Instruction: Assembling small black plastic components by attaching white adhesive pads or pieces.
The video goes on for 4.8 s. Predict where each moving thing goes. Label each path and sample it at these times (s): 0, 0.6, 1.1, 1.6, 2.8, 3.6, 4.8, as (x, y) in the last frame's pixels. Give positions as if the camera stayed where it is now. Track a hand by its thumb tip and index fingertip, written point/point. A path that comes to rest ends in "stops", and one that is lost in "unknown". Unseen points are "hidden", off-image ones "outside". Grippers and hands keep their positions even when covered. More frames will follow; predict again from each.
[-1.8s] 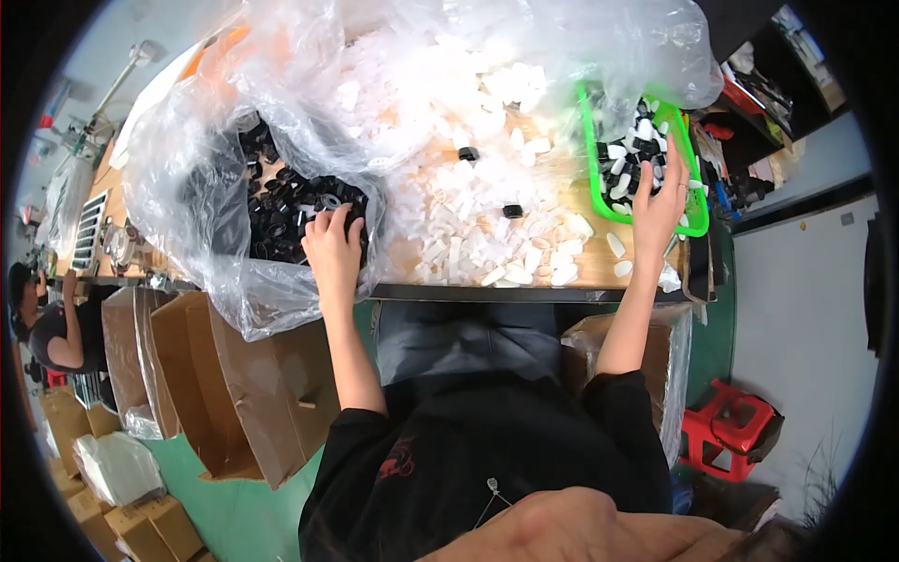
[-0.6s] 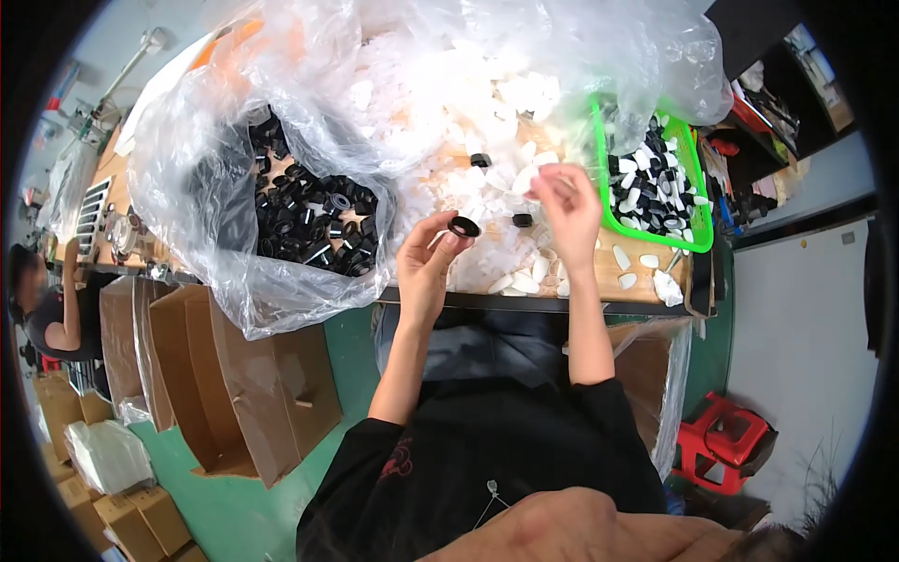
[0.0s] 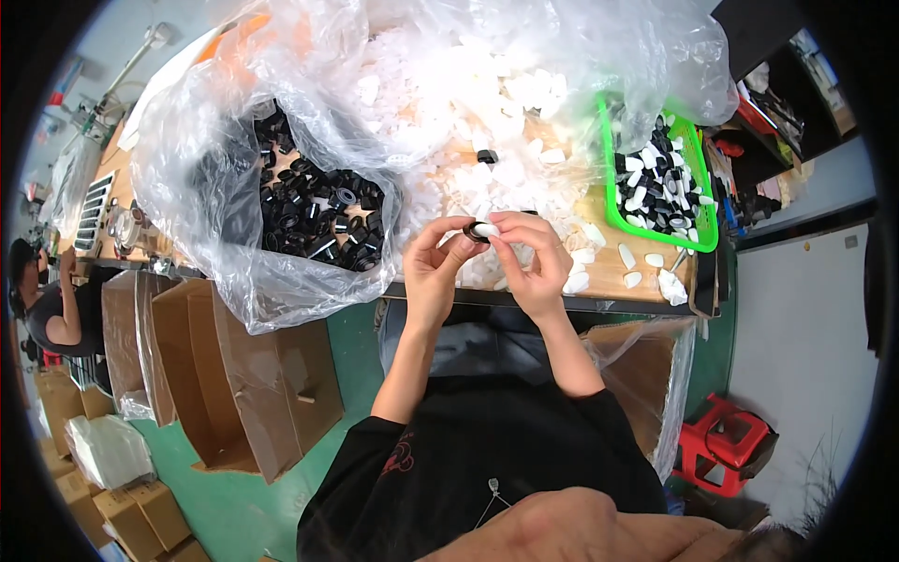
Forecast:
black oval plastic cap: (475, 232) (486, 233) (481, 244) (496, 234) (464, 243) (461, 236) (481, 239)
white tapered plastic piece: (486, 229) (486, 233) (467, 249) (478, 248) (463, 243) (461, 237) (468, 249)
left hand: (467, 241)/(466, 220) (464, 240)/(455, 220) (470, 254)/(466, 248) (461, 243)/(468, 243) (465, 257)/(460, 235) (460, 249)/(454, 227) (465, 250)/(465, 243)
right hand: (493, 237)/(506, 233) (483, 252)/(519, 234) (484, 261)/(495, 243) (497, 251)/(498, 238) (497, 215)/(492, 210) (504, 225)/(501, 222) (485, 248)/(485, 232)

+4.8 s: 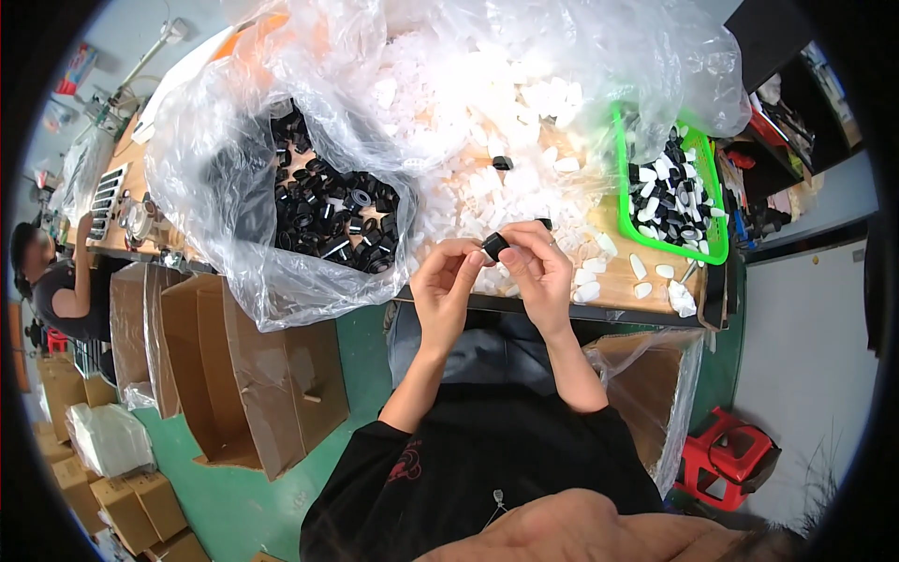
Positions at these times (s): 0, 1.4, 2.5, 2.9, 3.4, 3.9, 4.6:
black oval plastic cap: (494, 246) (499, 269) (459, 241) (463, 240) (478, 253) (505, 264) hidden
white tapered plastic piece: (482, 256) hidden (459, 243) (463, 241) hidden hidden hidden
left hand: (479, 257)/(479, 250) (497, 280)/(494, 255) (455, 254)/(451, 231) (456, 252)/(458, 229) (471, 261)/(474, 241) (487, 267)/(494, 253) (368, 220)/(368, 202)
right hand: (499, 255)/(498, 239) (510, 278)/(512, 269) (472, 198)/(478, 198) (495, 251)/(492, 243) (488, 264)/(489, 248) (495, 269)/(500, 249) (573, 164)/(560, 154)

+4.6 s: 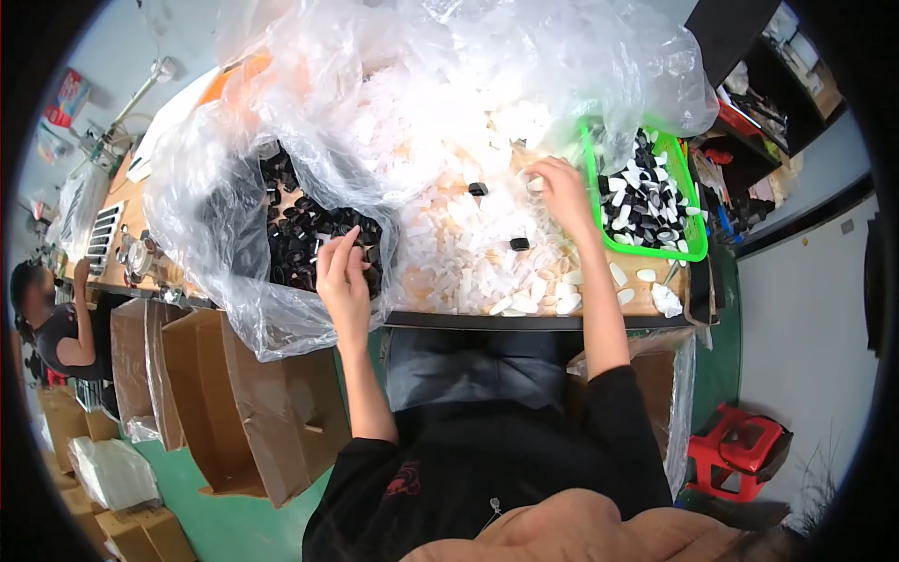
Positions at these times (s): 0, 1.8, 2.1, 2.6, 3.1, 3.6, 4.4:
black oval plastic cap: hidden (479, 268) (474, 276) (475, 275) (474, 285) (472, 292) (480, 289)
white tapered plastic piece: (535, 184) (488, 266) (483, 274) (486, 270) (484, 273) (484, 283) (468, 291)
left hand: (356, 249)/(355, 232) (462, 274)/(449, 248) (466, 281)/(465, 272) (463, 277)/(462, 278) (461, 287)/(460, 286) (461, 291)/(460, 294) (468, 290)/(465, 289)
right hand: (547, 182)/(534, 173) (475, 285)/(504, 258) (471, 290)/(499, 261) (494, 275)/(501, 273) (488, 280)/(498, 271) (484, 289)/(496, 277) (484, 306)/(494, 285)

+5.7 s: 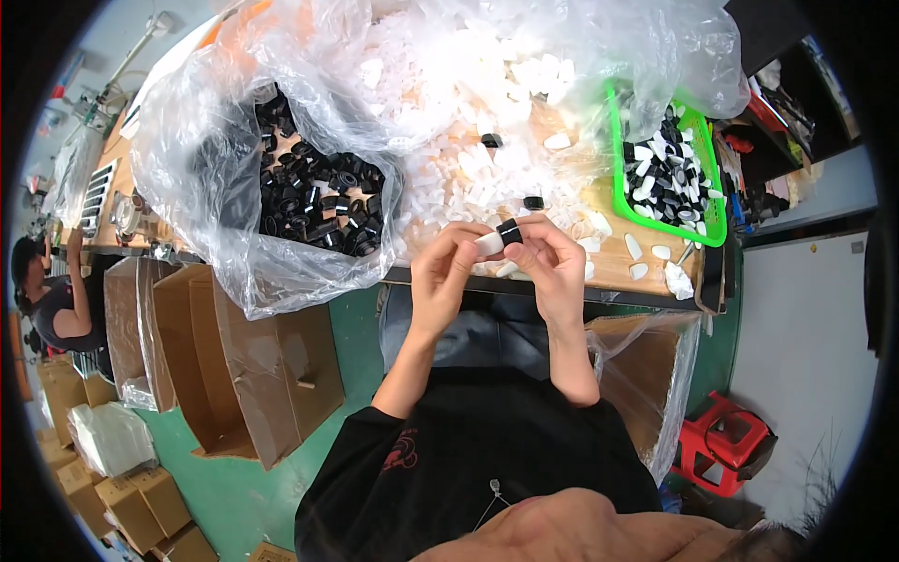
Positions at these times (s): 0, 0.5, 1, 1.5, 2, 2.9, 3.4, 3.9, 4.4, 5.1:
black oval plastic cap: (508, 232) (510, 229) (515, 230) (495, 252) (458, 227) (484, 236) (481, 237) (479, 226) (467, 222) (468, 224)
white tapered plastic piece: (489, 243) (488, 242) (494, 241) (495, 252) (458, 229) (484, 236) (481, 230) (479, 226) (467, 222) hidden
left hand: (476, 245)/(489, 251) (490, 246)/(490, 255) (490, 249)/(498, 243) (485, 261)/(491, 233) (456, 239)/(446, 211) (485, 250)/(481, 222) (481, 252)/(477, 226) (476, 242)/(471, 219) (467, 238)/(464, 215) (476, 237)/(472, 210)
right hand: (506, 250)/(510, 237) (512, 244)/(509, 234) (513, 244)/(514, 235) (497, 262)/(515, 241) (530, 196)/(530, 186) (507, 244)/(511, 238) (507, 237)/(502, 227) (531, 173)/(532, 170) (525, 196)/(523, 193) (488, 224)/(473, 208)

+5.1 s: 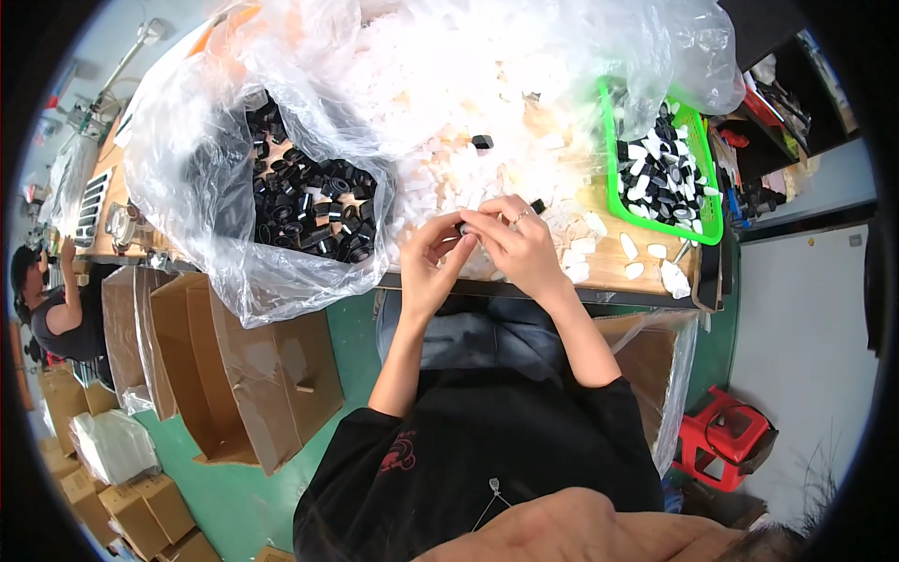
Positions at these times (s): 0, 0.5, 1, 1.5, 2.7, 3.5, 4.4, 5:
black oval plastic cap: (462, 228) (483, 233) (651, 153) hidden hidden hidden hidden hidden
black oval plastic cap: hidden hidden hidden (393, 199) (470, 225) (485, 233) (502, 226) (463, 240)
white tapered plastic piece: hidden hidden hidden (556, 136) (484, 232) (469, 234) (475, 234) (463, 242)
left hand: (471, 240)/(466, 213) (470, 239)/(477, 223) (340, 202)/(347, 177) (393, 211)/(387, 188) (460, 237)/(465, 208) (473, 239)/(469, 230) (485, 236)/(485, 239) (469, 258)/(464, 231)
right hand: (482, 227)/(467, 211) (476, 242)/(473, 216) (651, 172)/(658, 154) (564, 139)/(568, 137) (495, 239)/(498, 230) (485, 247)/(500, 229) (505, 240)/(504, 231) (508, 206)/(500, 206)

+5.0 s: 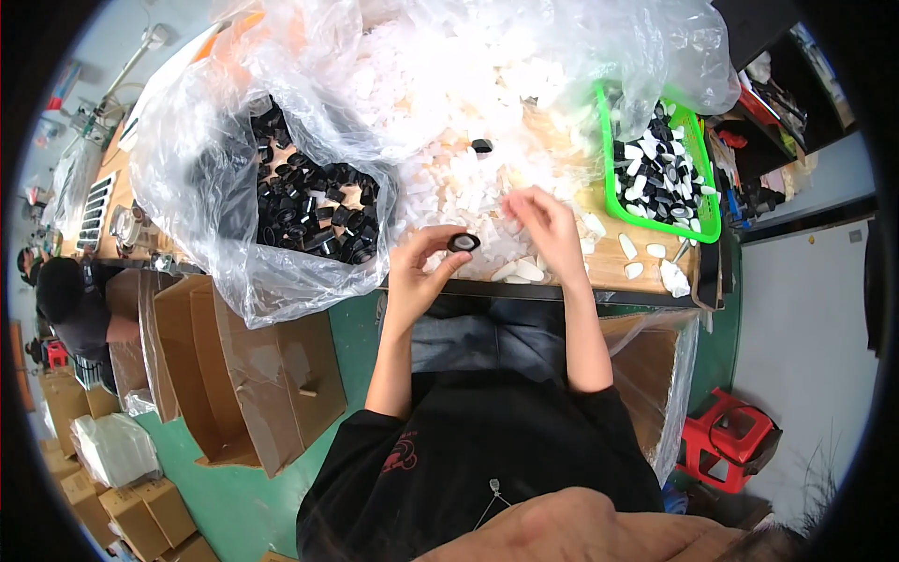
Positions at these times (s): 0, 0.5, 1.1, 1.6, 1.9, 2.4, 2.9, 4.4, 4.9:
black oval plastic cap: (482, 146) (482, 146) (482, 146) (482, 146) (482, 146) (471, 166) (483, 153) stops
left hand: (470, 259)/(464, 233) (465, 245)/(455, 218) (478, 250)/(470, 223) (477, 253)/(471, 228) (462, 243)/(454, 225) (458, 246)/(452, 227) (460, 238)/(453, 220) (363, 226)/(349, 210) (431, 226)/(418, 196)
right hand: (508, 207)/(500, 207) (510, 201)/(498, 191) (499, 237)/(489, 228) (490, 251)/(484, 242) (513, 162)/(505, 158) (468, 158)/(466, 159) (399, 147)/(393, 145) (647, 161)/(650, 148) (518, 107)/(530, 99)

